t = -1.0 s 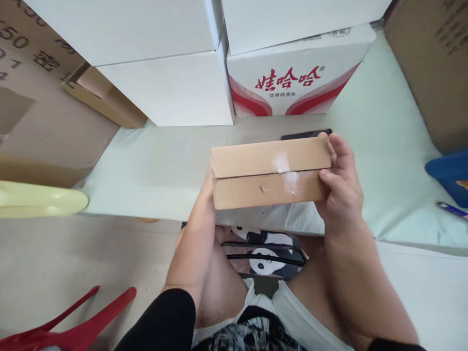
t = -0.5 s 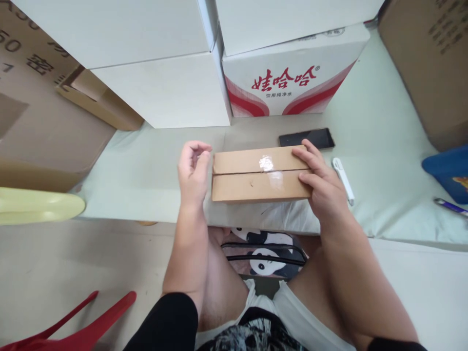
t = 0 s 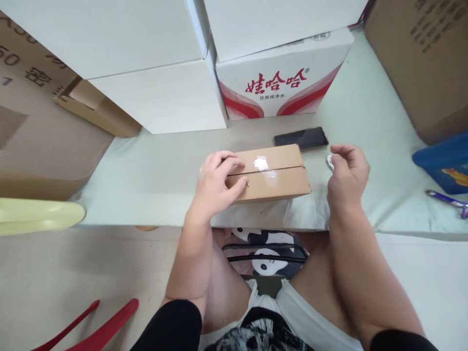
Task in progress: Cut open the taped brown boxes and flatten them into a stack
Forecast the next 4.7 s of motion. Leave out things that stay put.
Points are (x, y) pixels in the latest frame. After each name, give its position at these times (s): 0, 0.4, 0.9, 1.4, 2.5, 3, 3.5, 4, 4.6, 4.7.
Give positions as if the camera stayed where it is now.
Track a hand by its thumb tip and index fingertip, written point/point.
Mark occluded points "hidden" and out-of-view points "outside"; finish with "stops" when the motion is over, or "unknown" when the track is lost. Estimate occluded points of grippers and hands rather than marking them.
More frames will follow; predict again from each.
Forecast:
white utility knife: (331, 163) (325, 162) (363, 156) (350, 160) (312, 182) (306, 185) (315, 184) (316, 185) (320, 183) (321, 184)
right hand: (329, 157)/(324, 148) (322, 178)/(321, 164) (361, 145)/(363, 137) (353, 154)/(355, 146) (303, 179)/(306, 182) (300, 184)/(303, 190) (309, 182)/(311, 188) (308, 184)/(310, 189) (315, 183)/(318, 189) (315, 183)/(318, 191)

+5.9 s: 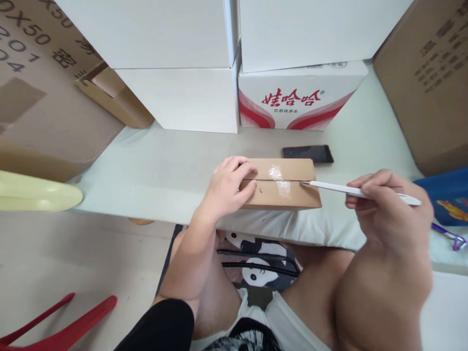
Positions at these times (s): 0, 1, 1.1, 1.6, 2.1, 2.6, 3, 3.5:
small taped brown cardboard box: (278, 183) (270, 181) (271, 181) (266, 183) (267, 182) (269, 183) (272, 197) (268, 197)
white utility knife: (361, 192) (358, 190) (347, 190) (329, 191) (334, 194) (339, 198) (344, 202) (344, 202)
left hand: (252, 181)/(255, 176) (235, 169)/(232, 160) (237, 169)/(231, 161) (229, 156)/(221, 169) (223, 152)/(217, 166) (217, 152)/(200, 158) (235, 182)/(239, 187) (232, 179)/(238, 191)
right hand: (356, 190)/(365, 196) (345, 170)/(341, 174) (334, 173)/(329, 173) (308, 184)/(311, 179) (308, 185)/(310, 186) (317, 193)/(314, 191) (318, 209)/(287, 199) (319, 204)/(291, 197)

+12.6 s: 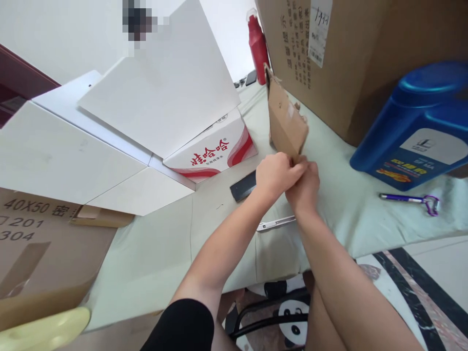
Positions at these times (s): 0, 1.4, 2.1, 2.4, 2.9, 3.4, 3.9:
small taped brown cardboard box: (285, 119) (265, 119) (265, 119) (265, 119) (265, 119) (265, 119) hidden

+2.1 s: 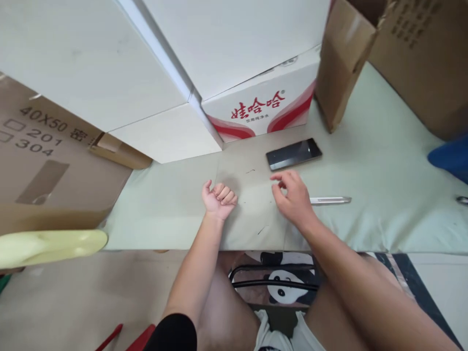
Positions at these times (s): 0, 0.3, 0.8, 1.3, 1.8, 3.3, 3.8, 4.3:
open brown cardboard box: (121, 153) (121, 153) (121, 153) (121, 153) (118, 154) hidden hidden (184, 187)
left hand: (210, 177)/(213, 197) (183, 181)/(188, 196) (150, 198)/(154, 208) (142, 206)/(149, 214) (143, 203)/(149, 210) (126, 224)/(128, 231) (143, 200)/(143, 205) (147, 189)/(154, 185)
right hand: (276, 186)/(270, 181) (257, 211)/(253, 208) (254, 218)/(251, 216) (185, 188)/(185, 190) (123, 164)/(121, 163) unknown

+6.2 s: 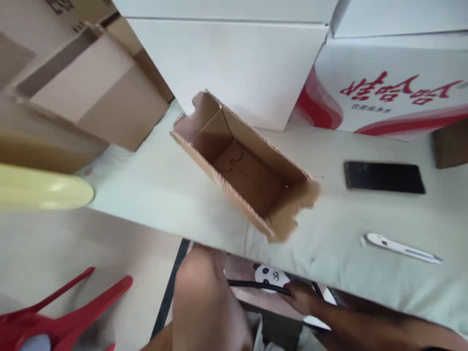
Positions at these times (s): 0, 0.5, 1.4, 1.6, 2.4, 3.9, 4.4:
open brown cardboard box: (245, 168) (245, 168) (245, 168) (245, 168) (287, 178) (274, 171) (274, 171)
right hand: (279, 291)/(283, 297) (244, 276)/(248, 269) (286, 306)/(282, 291) (294, 273)/(293, 260) unknown

